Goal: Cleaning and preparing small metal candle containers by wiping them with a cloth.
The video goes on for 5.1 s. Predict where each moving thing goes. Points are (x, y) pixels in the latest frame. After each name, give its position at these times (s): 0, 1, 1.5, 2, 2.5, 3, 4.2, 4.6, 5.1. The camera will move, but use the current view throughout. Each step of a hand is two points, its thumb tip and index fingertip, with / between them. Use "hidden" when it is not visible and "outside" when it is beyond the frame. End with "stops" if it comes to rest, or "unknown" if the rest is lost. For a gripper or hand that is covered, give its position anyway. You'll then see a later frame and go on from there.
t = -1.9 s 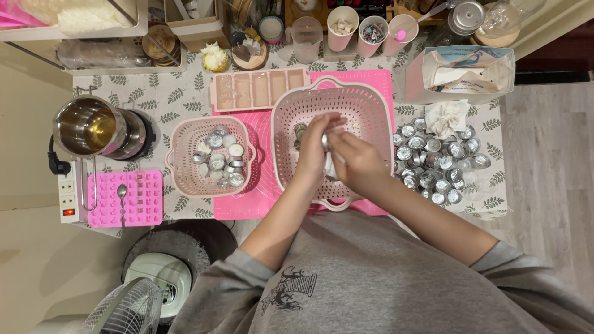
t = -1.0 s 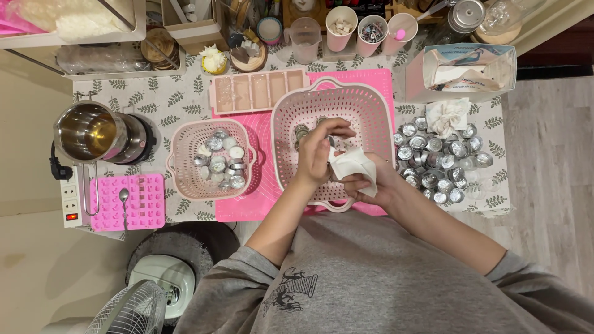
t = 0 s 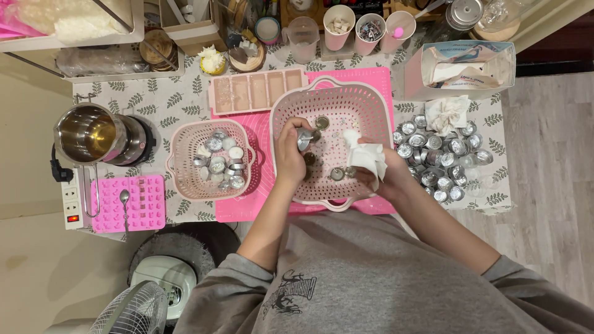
white wiping cloth: (366, 158) (368, 150) (351, 143) (338, 168) (352, 165) (368, 158) (363, 149) (375, 141) (389, 142)
small silver candle tin: (303, 139) (318, 141) (327, 143) (324, 146) (323, 140) (313, 143) (340, 145) (344, 139) (330, 142)
left hand: (291, 127)/(308, 130) (311, 122)/(328, 131) (316, 121)/(339, 137) (315, 129)/(336, 128) (313, 135)/(339, 126) (291, 117)/(316, 130) (332, 123)/(344, 122) (344, 139)/(348, 118) (334, 157)/(339, 126)
right hand: (366, 140)/(358, 148) (369, 135)/(362, 123) (353, 150)/(332, 133) (333, 154)/(321, 142) (340, 149)/(331, 157) (363, 143)/(352, 137) (347, 139)/(355, 138) (355, 133)/(359, 128) (369, 139)/(369, 108)

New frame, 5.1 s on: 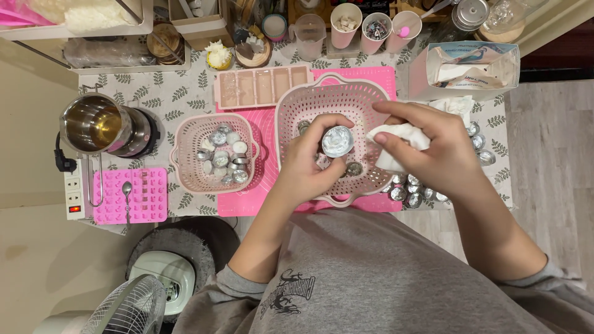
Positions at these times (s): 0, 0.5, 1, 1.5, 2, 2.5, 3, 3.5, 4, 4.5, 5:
white wiping cloth: (397, 143) (385, 153) (364, 161) (360, 152) (389, 144) (388, 148) (352, 159) (349, 156) (357, 156) (390, 139) (360, 156)
left hand: (341, 157)/(347, 125) (354, 160)/(349, 130) (352, 155)/(345, 130) (347, 153)/(344, 129) (348, 153)/(338, 127) (322, 135)/(347, 136) (325, 123)/(350, 134) (327, 131)/(347, 138) (353, 164)/(354, 129) (348, 153)/(341, 129) (358, 160)/(350, 136)
right hand: (377, 139)/(378, 108) (364, 147)/(369, 137) (363, 158)/(357, 142) (361, 161)/(346, 139) (378, 132)/(367, 134) (374, 148)/(379, 129) (367, 156)/(338, 143) (370, 164)/(344, 138) (375, 162)/(356, 141) (381, 139)/(376, 133) (364, 159)/(352, 139)

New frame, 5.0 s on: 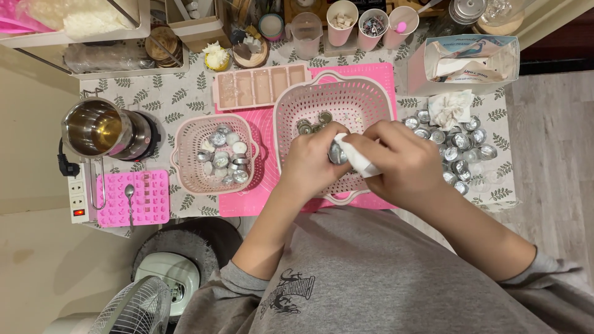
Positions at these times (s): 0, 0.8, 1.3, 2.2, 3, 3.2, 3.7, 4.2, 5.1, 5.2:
white wiping cloth: (356, 156) (352, 163) (387, 140) (389, 155) (355, 168) (357, 170) (398, 154) (365, 172) (463, 192) (467, 195)
small silver candle tin: (338, 151) (336, 162) (337, 155) (341, 156) (334, 152) (332, 151) (328, 149) (326, 139) (423, 139) (421, 140)
left hand: (356, 159)/(346, 135) (341, 163)/(337, 146) (347, 166)/(344, 144) (349, 168)/(345, 146) (330, 157)/(330, 140) (331, 150)/(331, 139) (351, 153)/(337, 139) (349, 150)/(332, 136) (415, 151)/(423, 131) (411, 152)/(420, 132)
right hand: (361, 158)/(347, 139) (350, 160)/(335, 147) (381, 138)/(368, 131) (376, 163)/(365, 155) (347, 162)/(345, 165) (348, 156)/(340, 161) (397, 135)/(381, 133) (369, 178)/(361, 161) (459, 192)/(459, 184) (464, 193)/(465, 185)

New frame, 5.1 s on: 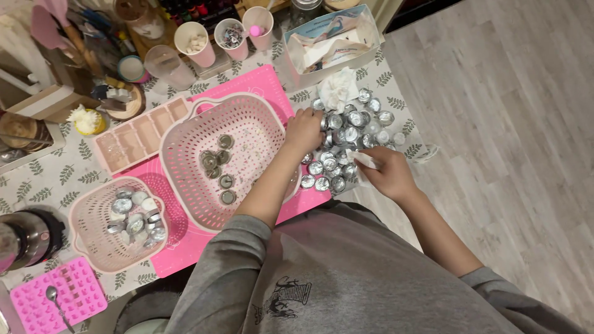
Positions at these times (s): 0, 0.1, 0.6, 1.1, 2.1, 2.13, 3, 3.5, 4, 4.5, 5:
white wiping cloth: (363, 161) (368, 163) (375, 157) (343, 143) (230, 183) (227, 183) (243, 175) (219, 196) (227, 193) (232, 187) (218, 194)
left hand: (321, 136)/(320, 115) (320, 137)/(321, 116) (317, 138)/(314, 110) (341, 151)/(337, 153) (201, 182)/(172, 166) (197, 184)/(171, 171) (191, 197)/(188, 183) (196, 205)/(189, 201) (200, 201)/(186, 190) (201, 200)/(197, 195) (198, 197)/(198, 198)
right hand: (359, 163)/(357, 155) (364, 162)/(363, 154) (374, 150)/(370, 149) (348, 131)/(342, 129) (243, 154)/(235, 156) (241, 156)/(234, 157) (231, 175)/(231, 172) (215, 212)/(197, 176) (224, 193)/(217, 184) (228, 175)/(227, 186) (209, 206)/(201, 186)

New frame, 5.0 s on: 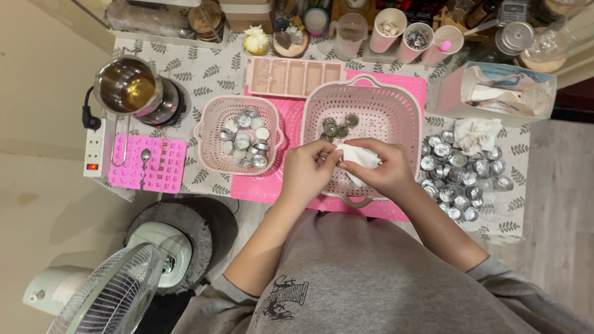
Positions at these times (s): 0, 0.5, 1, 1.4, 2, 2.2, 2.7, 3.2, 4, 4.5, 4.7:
white wiping cloth: (357, 161) (303, 156) (308, 147) (308, 146) (272, 134) (277, 133) (282, 141) (328, 150) (390, 161) (400, 167) (403, 172)
small silver candle tin: (226, 135) (226, 135) (230, 141) (234, 140) (252, 130) (265, 131) (275, 140) (301, 144) hidden hidden hidden
left hand: (339, 152)/(334, 152) (287, 155)/(288, 166) (234, 147)/(226, 148) (237, 147)/(226, 140) (247, 139)/(258, 116) (257, 130)/(277, 119) (286, 158)/(289, 135) (308, 158)/(308, 132) (375, 157)/(386, 141) (388, 161)/(392, 149) (386, 162)/(396, 150)
right hand: (344, 165)/(347, 144) (293, 160)/(290, 148) (302, 147)/(303, 138) (301, 145)/(302, 139) (266, 136)/(263, 120) (270, 135)/(267, 118) (297, 155)/(272, 125) (313, 153)/(305, 136) (385, 163)/(382, 158) (389, 162)/(387, 166) (397, 163)/(391, 172)

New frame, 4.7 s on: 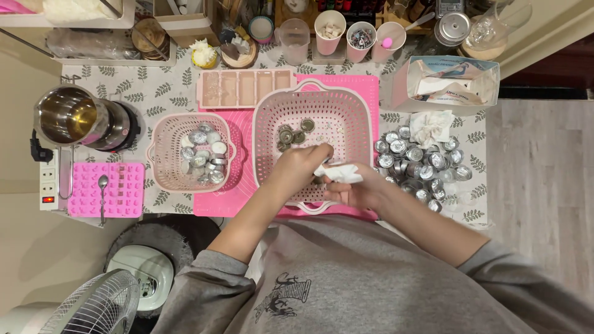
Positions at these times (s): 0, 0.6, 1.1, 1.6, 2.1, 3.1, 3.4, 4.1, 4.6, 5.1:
white wiping cloth: (339, 173) (337, 168) (329, 166) (323, 163) (335, 160) (351, 155) (363, 146) (323, 158) (344, 145) (351, 146)
small silver candle tin: hidden (311, 160) (316, 156) (318, 152) (319, 148) (318, 147) (308, 148) (308, 148) (296, 136) (297, 143)
left hand: (320, 165)/(325, 153) (325, 170)/(323, 153) (323, 166)/(321, 150) (311, 158)/(315, 147) (317, 155)/(319, 140) (335, 161)/(330, 141) (323, 157)/(320, 141) (311, 158)/(302, 138) (315, 151)/(303, 129) (312, 153)/(304, 133)
right hand: (332, 165)/(326, 174) (327, 164)/(324, 152) (340, 170)/(327, 153) (322, 169)/(317, 162) (325, 154)/(325, 159) (359, 160)/(337, 144) (354, 145)/(353, 132) (340, 163)/(315, 149) (338, 145)/(337, 136) (348, 143)/(347, 138)

